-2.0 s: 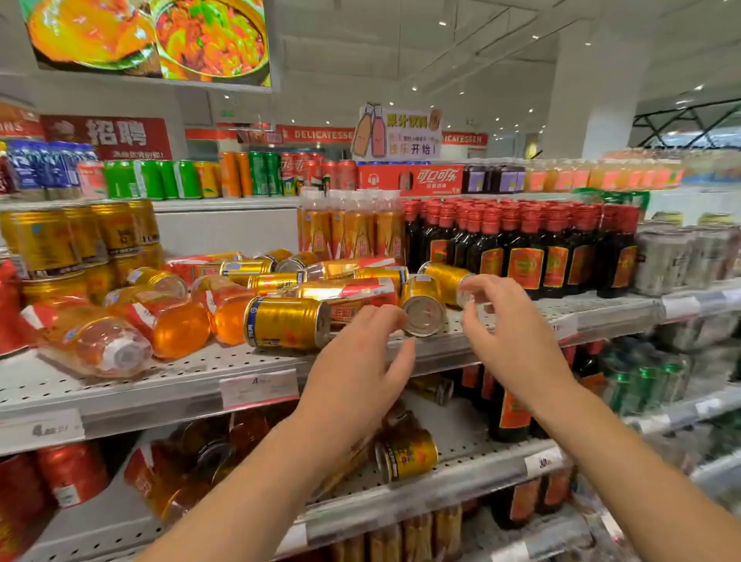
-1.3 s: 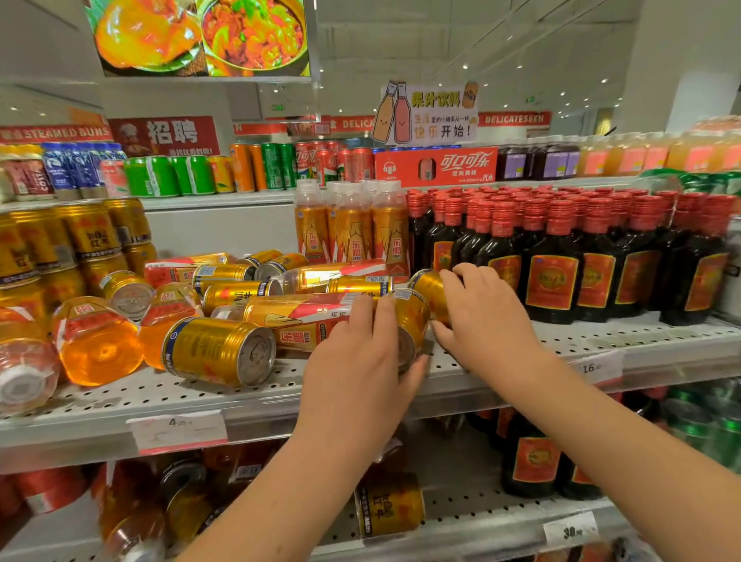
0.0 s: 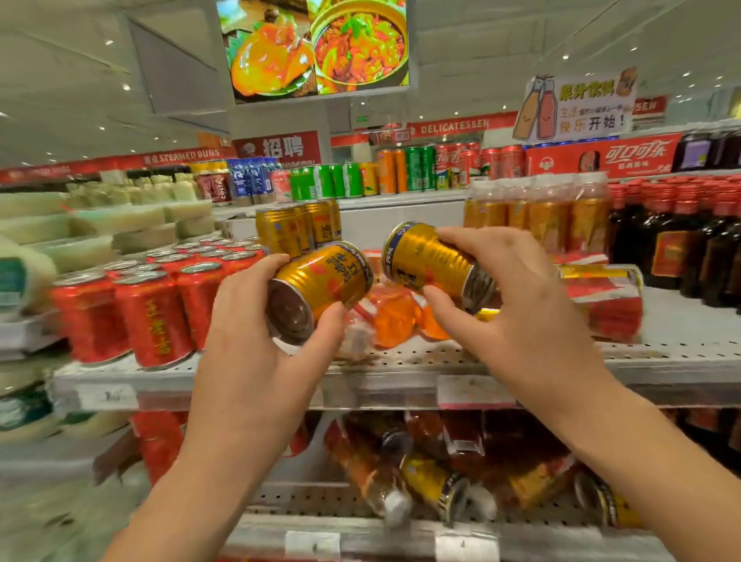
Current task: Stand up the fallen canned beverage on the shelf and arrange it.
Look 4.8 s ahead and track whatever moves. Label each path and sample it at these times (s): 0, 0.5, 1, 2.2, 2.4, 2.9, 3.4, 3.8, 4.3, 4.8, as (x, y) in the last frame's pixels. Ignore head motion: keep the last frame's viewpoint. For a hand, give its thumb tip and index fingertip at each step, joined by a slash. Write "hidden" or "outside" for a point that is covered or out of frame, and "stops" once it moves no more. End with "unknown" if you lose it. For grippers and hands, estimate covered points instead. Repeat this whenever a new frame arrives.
gold Red Bull can: (318, 290) (207, 346) (225, 351) (223, 338) (224, 337) (238, 331) (289, 334) (260, 327) stops
gold Red Bull can: (438, 267) (256, 327) (260, 341) (277, 342) (275, 342) (291, 332) (320, 319) (316, 315) (312, 311) (307, 307)
orange energy drink bottle: (353, 330) (353, 330) (353, 330) (309, 314) (306, 306) (323, 285) (357, 263) (390, 266) (401, 274) (502, 252)
left hand: (339, 314)/(296, 261) (203, 372)/(175, 320) (228, 370)/(198, 321) (230, 380)/(235, 315) (235, 379)/(236, 310) (263, 365)/(249, 314) (290, 342)/(269, 297) (367, 298)/(363, 222) (359, 304)/(348, 233) (444, 297)/(417, 217)
right hand: (434, 294)/(439, 234) (232, 353)/(241, 299) (230, 376)/(259, 327) (308, 350)/(324, 293) (297, 332)/(316, 278) (307, 287)/(330, 249) (349, 260)/(373, 221) (375, 262)/(395, 227) (384, 267)/(429, 208) (466, 262)/(468, 251)

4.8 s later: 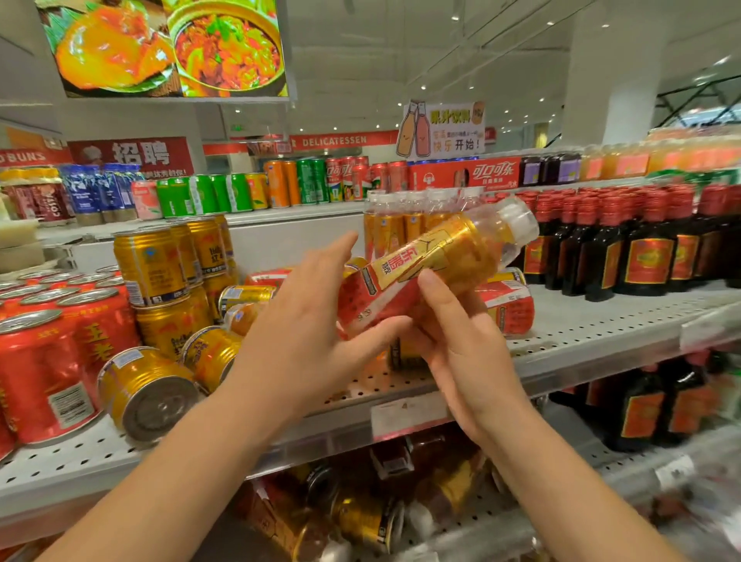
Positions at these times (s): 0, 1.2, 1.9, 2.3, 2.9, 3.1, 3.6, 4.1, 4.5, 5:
gold Red Bull can: (408, 351) (453, 334) (419, 332) (323, 365) (305, 384) (311, 383) (310, 385) (300, 383) (302, 382) (311, 370)
orange energy drink bottle: (434, 264) (565, 291) stops
orange energy drink bottle: (299, 337) (299, 337) (299, 337) (299, 337) (299, 337) (299, 337) (293, 322) (295, 322) (275, 313) (355, 220)
orange energy drink bottle: (500, 309) (500, 309) (500, 309) (470, 307) (462, 296) (461, 305) (485, 302) stops
left hand: (404, 320)/(359, 234) (505, 347)/(478, 301) (467, 365)/(443, 292) (362, 403)/(336, 319) (326, 422)/(304, 339) (334, 417)/(312, 338) (325, 413)/(304, 341) (297, 414)/(284, 337) (290, 415)/(274, 339) (308, 398)/(296, 330)
right hand: (421, 280)/(414, 267) (574, 293)/(586, 266) (485, 282)/(475, 259) (428, 339)/(416, 280) (418, 333)/(419, 279) (418, 338)/(415, 286) (258, 314)/(269, 295) (246, 332)/(283, 318) (249, 323)/(273, 304) (335, 202)/(366, 184)

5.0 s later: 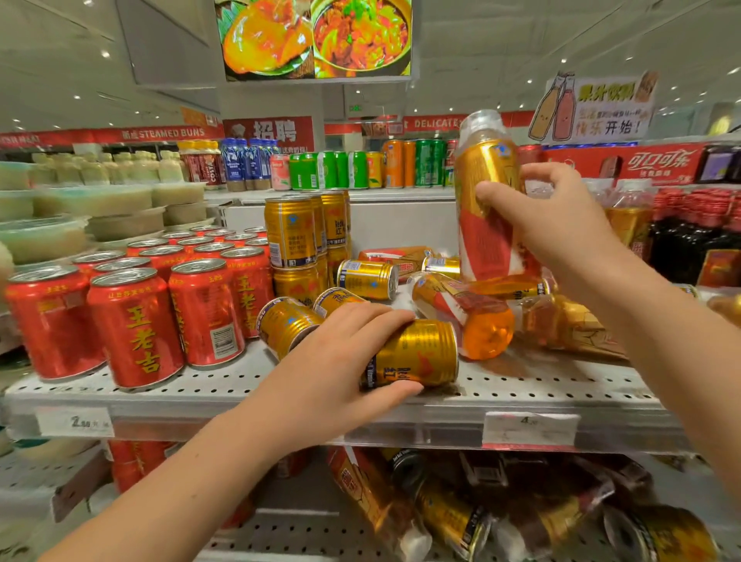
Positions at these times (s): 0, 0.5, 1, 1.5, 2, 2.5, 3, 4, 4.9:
gold Red Bull can: (287, 326) (330, 305) (351, 301) (337, 297) stops
gold Red Bull can: (340, 305) (392, 298) (401, 305) (395, 299) stops
gold Red Bull can: (409, 355) (411, 357) (348, 351) (313, 332) (286, 335) stops
orange energy drink bottle: (496, 206) (503, 242) (459, 235) (477, 244) (624, 262) outside outside outside outside
orange energy drink bottle: (591, 328) (591, 328) (591, 328) (591, 328) (591, 328) (591, 328) (667, 323) (616, 322) (616, 322)
gold Red Bull can: (657, 295) (657, 295) (657, 295) (657, 295) (657, 295) (657, 295) (657, 295) (649, 285) (640, 287)
left hand: (419, 386)/(414, 314) (434, 389)/(428, 315) (367, 385)/(362, 311) (318, 366)/(317, 298) (433, 356)/(439, 328) (692, 342)/(669, 305) (700, 346)/(659, 289) (670, 286)/(620, 287) (644, 308)/(596, 287)
right hand: (478, 184)/(512, 166) (492, 227)/(523, 195) (450, 228)/(482, 192) (466, 234)/(506, 194) (610, 249)/(662, 202) outside outside (732, 329)/(727, 298) (730, 323)/(721, 292)

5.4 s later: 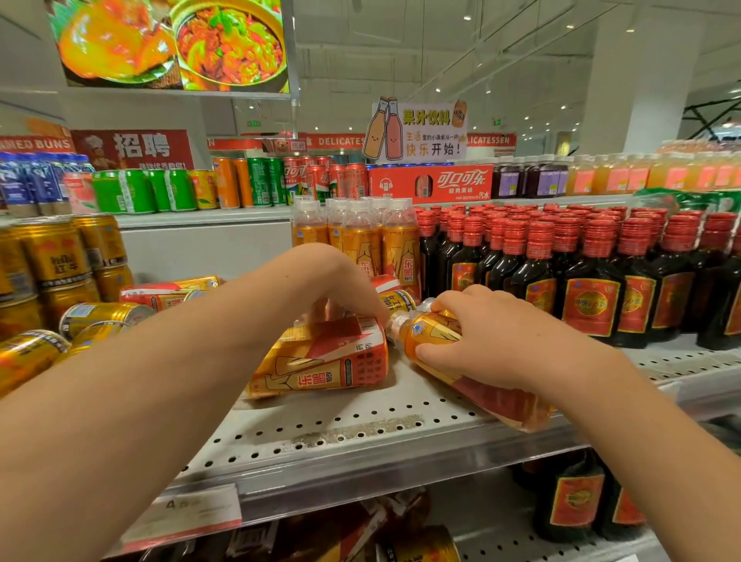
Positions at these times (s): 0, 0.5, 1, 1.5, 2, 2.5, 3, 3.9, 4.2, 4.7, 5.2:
orange energy drink bottle: (469, 366) (468, 362) (438, 348) (411, 321) stops
orange energy drink bottle: (162, 359) (162, 359) (162, 359) (162, 359) (162, 359) (156, 375) (201, 364) (287, 329) (397, 360) (473, 370) (536, 379)
gold Red Bull can: (391, 306) (370, 286) (317, 270) (154, 318) (26, 405) (69, 418) (67, 416) (41, 420) stops
left hand: (389, 328)/(359, 316) (384, 269)/(363, 273) (318, 276)/(304, 241) (151, 346)/(117, 279) outside outside outside (227, 376)/(238, 326) (294, 381)/(291, 324) (363, 376)/(381, 301) (542, 418)/(513, 352)
right hand: (412, 344)/(428, 312) (411, 341)/(427, 308) (377, 297)/(407, 285) (169, 327)/(167, 315) (83, 357)/(89, 323) (101, 324)/(132, 311) (95, 370)/(181, 322) (203, 347)/(263, 238) (344, 404)/(364, 298) unknown

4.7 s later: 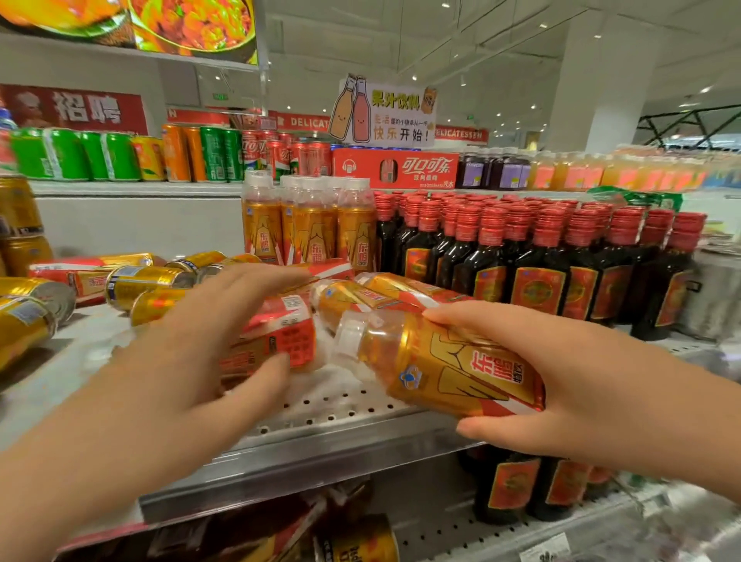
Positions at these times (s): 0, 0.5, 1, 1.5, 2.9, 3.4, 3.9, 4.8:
orange energy drink bottle: (411, 358) (479, 367) (498, 349) (470, 356) hidden hidden hidden hidden
orange energy drink bottle: (93, 276) (93, 276) (93, 276) (93, 276) (127, 272) (130, 254) (70, 211) (152, 240)
left hand: (288, 363)/(314, 280) (476, 408)/(455, 339) (508, 377)/(442, 343) (466, 418)/(447, 342) (99, 281)/(87, 256) (130, 266)/(111, 245) (86, 217)/(46, 216) (157, 218)/(131, 234)

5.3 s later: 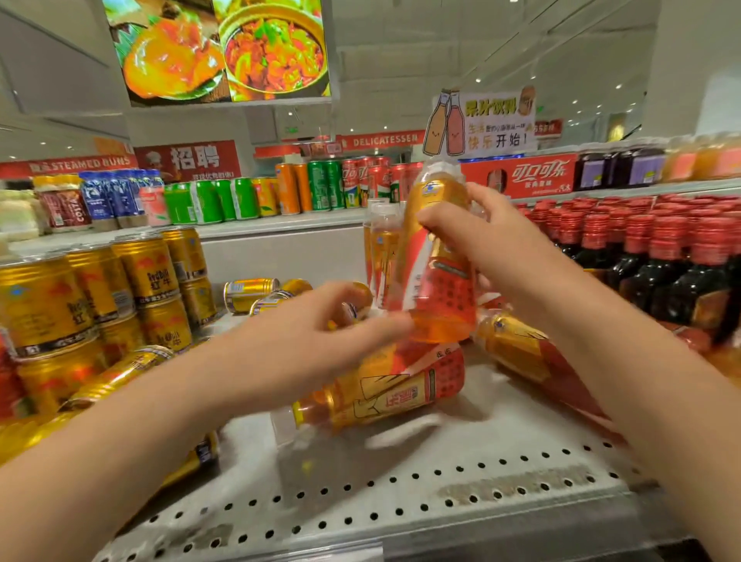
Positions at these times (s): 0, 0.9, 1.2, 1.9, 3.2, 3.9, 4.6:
orange energy drink bottle: (376, 388) (374, 352) (387, 364) (404, 372) (454, 378) stops
orange energy drink bottle: (434, 255) (484, 393) (482, 414) (486, 406) (469, 353) hidden hidden
gold Red Bull can: (251, 294) (251, 294) (251, 294) (251, 294) (251, 294) (251, 296) (224, 305)
gold Red Bull can: (289, 291) (289, 291) (289, 291) (289, 291) (289, 291) (308, 313) (305, 285)
left hand: (412, 313)/(387, 301) (382, 354)/(351, 344) (388, 383)/(369, 336) (417, 375)/(402, 337) (256, 291)/(264, 256) (270, 301)/(276, 277) (251, 300)/(242, 278)
right hand: (421, 211)/(443, 184) (428, 325)/(467, 285) (426, 345)/(446, 369) (439, 327)/(469, 351) (300, 276)/(281, 247) (299, 307)/(267, 290) (294, 295)/(277, 266)

